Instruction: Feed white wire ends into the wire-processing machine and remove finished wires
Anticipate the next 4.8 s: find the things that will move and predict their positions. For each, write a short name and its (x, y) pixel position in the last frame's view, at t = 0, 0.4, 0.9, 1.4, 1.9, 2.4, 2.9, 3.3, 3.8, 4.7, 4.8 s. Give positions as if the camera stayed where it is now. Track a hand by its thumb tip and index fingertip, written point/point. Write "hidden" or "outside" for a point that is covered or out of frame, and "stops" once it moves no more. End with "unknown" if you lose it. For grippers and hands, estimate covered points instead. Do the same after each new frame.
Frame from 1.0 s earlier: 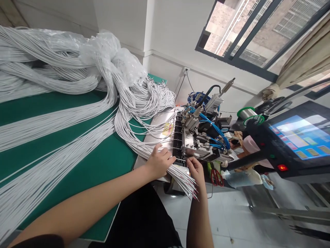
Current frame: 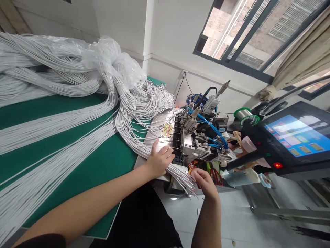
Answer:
single white wire: hidden (187, 169) (186, 166) (186, 165) (184, 163) (183, 164) (183, 163) (183, 163) (183, 164) (180, 159) (180, 159)
left hand: (165, 164)/(175, 157) (169, 161)/(177, 161) (173, 164)/(179, 164) (173, 164)/(178, 164) (175, 162)/(173, 163) (174, 162)/(173, 165) (170, 162)/(172, 164) (169, 162)/(172, 163) (170, 162)/(174, 162) (166, 163)/(173, 160) (166, 162)/(173, 159)
right hand: (194, 172)/(194, 181) (196, 171)/(194, 174) (196, 162)/(193, 163) (195, 161)/(191, 161) (194, 160)/(190, 160) (192, 162)/(188, 160) (192, 161)/(189, 160) (192, 162)/(189, 160) (193, 161)/(189, 162) (186, 160)/(187, 165) (187, 160)/(187, 165)

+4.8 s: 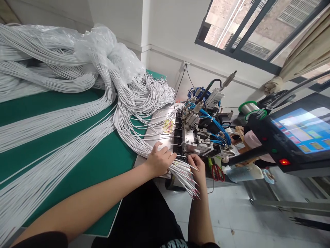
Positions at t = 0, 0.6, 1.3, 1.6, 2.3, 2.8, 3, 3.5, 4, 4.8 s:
bundle of white wires: (150, 152) (150, 151) (149, 151) (149, 152) (150, 150) (155, 147) (155, 146) (152, 146) (154, 150) (150, 152)
left hand: (168, 160)/(175, 156) (172, 153)/(170, 158) (168, 156)/(173, 155) (169, 156)/(175, 155) (170, 155)/(177, 155) (174, 157)/(178, 154) (174, 156)/(178, 154) (172, 155)/(178, 152) (177, 163)/(183, 156) (175, 161)/(183, 160)
right hand: (188, 157)/(189, 162) (189, 157)/(188, 161) (188, 156)/(189, 162) (188, 156)/(188, 161) (189, 156)/(188, 163) (189, 156)/(188, 164) (190, 156)/(189, 165) (196, 163)/(192, 166) (195, 167)/(194, 164) (197, 160)/(195, 159)

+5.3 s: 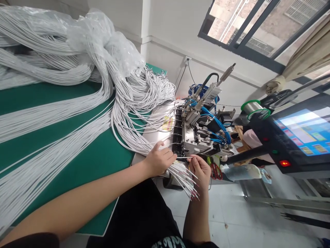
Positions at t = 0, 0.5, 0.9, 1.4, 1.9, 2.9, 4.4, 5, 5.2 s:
single white wire: hidden hidden hidden hidden (191, 165) (185, 158) (178, 151) hidden hidden
left hand: (171, 157)/(176, 156) (169, 156)/(177, 153) (166, 158)/(175, 154) (165, 159)/(176, 153) (173, 159)/(182, 158) (171, 157)/(179, 157) (165, 161)/(174, 152) (166, 158)/(175, 153) (169, 156)/(178, 155)
right hand: (193, 158)/(190, 156) (188, 156)/(187, 160) (187, 155)/(187, 161) (194, 159)/(192, 166) (200, 171)/(199, 173) (192, 158)/(190, 158) (190, 157)/(190, 164) (190, 168)/(189, 171) (191, 160)/(190, 161)

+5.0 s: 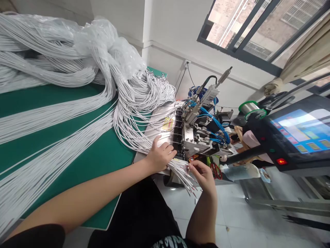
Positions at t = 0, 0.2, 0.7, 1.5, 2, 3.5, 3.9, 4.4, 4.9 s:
left hand: (167, 156)/(176, 152) (170, 155)/(178, 153) (175, 156)/(178, 155) (168, 157)/(176, 153) (166, 158)/(174, 153) (173, 155)/(174, 156) (171, 154)/(178, 154) (168, 156)/(176, 152) (166, 157)/(174, 153)
right hand: (190, 167)/(189, 169) (191, 158)/(190, 160) (193, 154)/(191, 159) (187, 154)/(188, 161) (187, 155)/(187, 161) (193, 156)/(192, 162) (191, 156)/(190, 159) (187, 154)/(188, 159) (187, 154)/(187, 160)

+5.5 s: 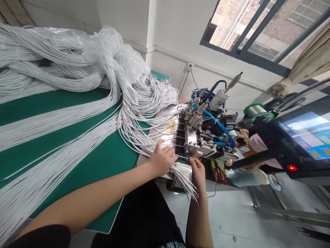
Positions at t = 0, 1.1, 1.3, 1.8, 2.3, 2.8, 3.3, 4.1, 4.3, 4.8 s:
single white wire: (184, 156) (179, 148) (179, 148) hidden hidden hidden hidden hidden hidden hidden
single white wire: hidden hidden hidden (183, 165) (188, 156) (187, 162) (189, 160) (184, 157) stops
left hand: (168, 161)/(177, 156) (172, 157)/(174, 147) (172, 156)/(175, 145) (171, 159)/(182, 150) (171, 158)/(180, 151) (174, 158)/(180, 158) (173, 159)/(182, 157) (170, 159)/(179, 155) stops
right hand: (190, 158)/(190, 165) (194, 159)/(193, 165) (194, 159)/(193, 165) (192, 168)/(190, 169) (196, 161)/(195, 162) (196, 161)/(196, 163) (197, 159)/(196, 163) (190, 158)/(191, 164) stops

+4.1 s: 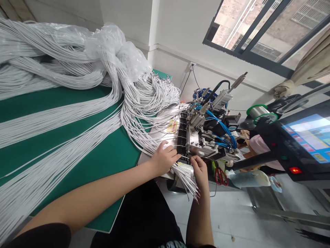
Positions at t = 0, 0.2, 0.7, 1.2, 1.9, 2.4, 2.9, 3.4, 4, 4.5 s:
single white wire: hidden hidden hidden hidden hidden hidden (183, 164) (188, 157) stops
left hand: (171, 159)/(180, 155) (171, 160)/(180, 156) (175, 157)/(181, 156) (176, 157)/(181, 157) (169, 160)/(177, 156) (169, 160)/(178, 147) (172, 157)/(180, 153) (176, 155)/(177, 156) (174, 157)/(181, 157) (172, 157)/(179, 155)
right hand: (192, 158)/(192, 164) (192, 158)/(192, 165) (192, 159)/(192, 165) (192, 158)/(192, 164) (193, 159)/(193, 167) (196, 168)/(194, 170) (190, 166)/(190, 169) (197, 158)/(196, 161) (193, 159)/(193, 163) (192, 158)/(193, 165)

